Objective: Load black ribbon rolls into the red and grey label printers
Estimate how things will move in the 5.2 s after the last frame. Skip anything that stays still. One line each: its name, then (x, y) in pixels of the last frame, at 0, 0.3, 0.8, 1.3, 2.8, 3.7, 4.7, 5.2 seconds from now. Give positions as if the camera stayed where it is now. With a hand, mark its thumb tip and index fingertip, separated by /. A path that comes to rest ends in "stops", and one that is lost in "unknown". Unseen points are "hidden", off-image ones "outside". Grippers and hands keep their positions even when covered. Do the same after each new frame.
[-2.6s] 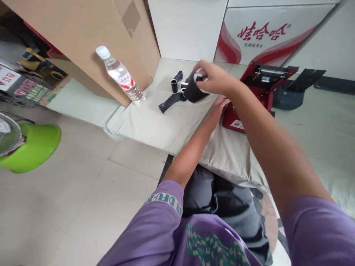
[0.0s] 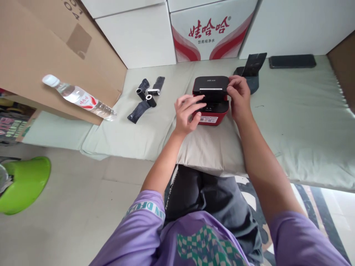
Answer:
red label printer: (211, 101) (211, 101) (210, 101) (214, 64) (206, 68) stops
grey label printer: (248, 78) (248, 78) (248, 78) (248, 78) (211, 100) (210, 108) stops
left hand: (201, 112)/(205, 102) (198, 106)/(200, 93) (199, 106)/(194, 91) (205, 74)/(200, 59) unknown
right hand: (226, 91)/(219, 79) (220, 97)/(226, 75) (218, 98)/(223, 81) (204, 91)/(223, 57) (201, 116)/(221, 91) (201, 123)/(221, 89) (208, 125)/(220, 82) (216, 107)/(223, 84)

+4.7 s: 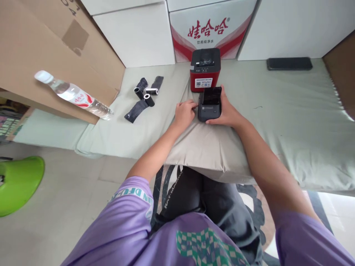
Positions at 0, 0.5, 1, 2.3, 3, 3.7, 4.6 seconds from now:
black ribbon roll: hidden hidden hidden (210, 101) (214, 97) (262, 75) (251, 91)
left hand: (189, 109)/(199, 110) (188, 106)/(198, 104) (189, 105)/(198, 105) (200, 109)/(207, 113) (194, 105)/(203, 100) (198, 109)/(208, 104) (194, 107)/(198, 109)
right hand: (206, 126)/(218, 82) (215, 108)/(221, 85) (217, 95)/(221, 97) (208, 100)/(212, 96) (210, 103)/(213, 93) (259, 77)/(269, 77) (244, 96)/(252, 89)

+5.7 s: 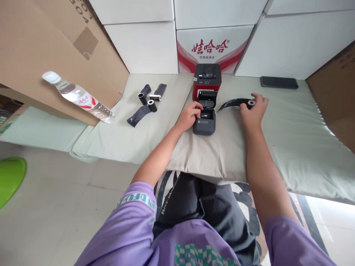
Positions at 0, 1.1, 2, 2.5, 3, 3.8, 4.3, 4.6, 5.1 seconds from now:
black ribbon roll: (248, 104) (237, 105) (250, 106) stops
black ribbon roll: (151, 106) (151, 106) (183, 94) (208, 113) (207, 114) hidden hidden hidden hidden
left hand: (196, 116)/(197, 120) (187, 105)/(191, 103) (181, 89)/(177, 91) (207, 113)/(207, 107) (203, 112)/(203, 116) (202, 106)/(203, 106) (205, 112)/(205, 104) (203, 111)/(203, 105) (203, 109)/(204, 105)
right hand: (242, 108)/(248, 95) (232, 105)/(230, 102) (264, 103)/(265, 97) (256, 103)/(257, 97) (250, 101)/(249, 96) (212, 107)/(210, 104) (211, 113)/(206, 107) (214, 112)/(209, 106) (194, 131)/(216, 110)

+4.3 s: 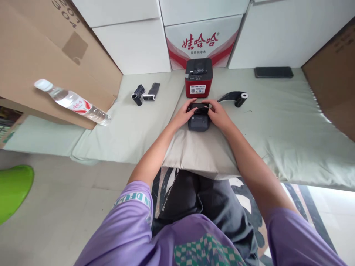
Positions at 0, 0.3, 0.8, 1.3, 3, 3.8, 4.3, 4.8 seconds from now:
red label printer: (199, 78) (199, 78) (199, 78) (199, 78) (197, 103) stops
grey label printer: (199, 117) (199, 117) (199, 115) (237, 67) (227, 79) stops
left hand: (199, 107)/(199, 99) (197, 106)/(197, 100) (197, 104)/(198, 101) (194, 102)/(197, 100) unknown
right hand: (205, 108)/(200, 102) (208, 107)/(203, 102) (189, 128)/(210, 105) (219, 88)/(256, 56) (195, 117)/(205, 103) (194, 122)/(208, 96) (194, 123)/(208, 97) (207, 116)/(213, 94)

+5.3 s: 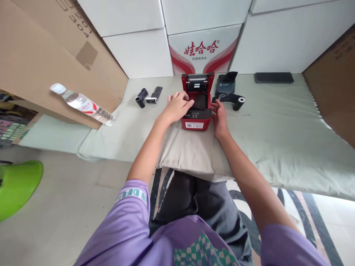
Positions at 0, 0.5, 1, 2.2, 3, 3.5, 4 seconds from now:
black ribbon roll: (199, 102) (197, 101) (191, 98) (146, 111) stops
black ribbon roll: (238, 102) (238, 102) (238, 102) (237, 102) (196, 101) (198, 106) hidden
left hand: (193, 101)/(191, 108) (200, 90)/(199, 92) (192, 101)/(191, 95) (148, 111)/(134, 102) (141, 107)/(132, 104) (144, 107)/(136, 105) (141, 105)/(135, 106)
right hand: (219, 109)/(213, 97) (219, 106)/(211, 102) (214, 107)/(209, 103) (235, 106)/(246, 98) (191, 106)/(195, 98) (187, 107)/(195, 105) (194, 86)/(194, 80)

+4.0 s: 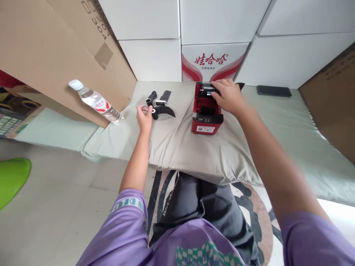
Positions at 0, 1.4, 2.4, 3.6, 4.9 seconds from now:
red label printer: (207, 112) (208, 114) (207, 115) (208, 87) (208, 87)
grey label printer: (234, 94) (234, 94) (234, 94) (230, 91) (206, 111)
right hand: (208, 92)/(208, 86) (214, 116)/(211, 117) (219, 109)/(219, 102) (217, 92)/(231, 78) (195, 123)/(218, 102)

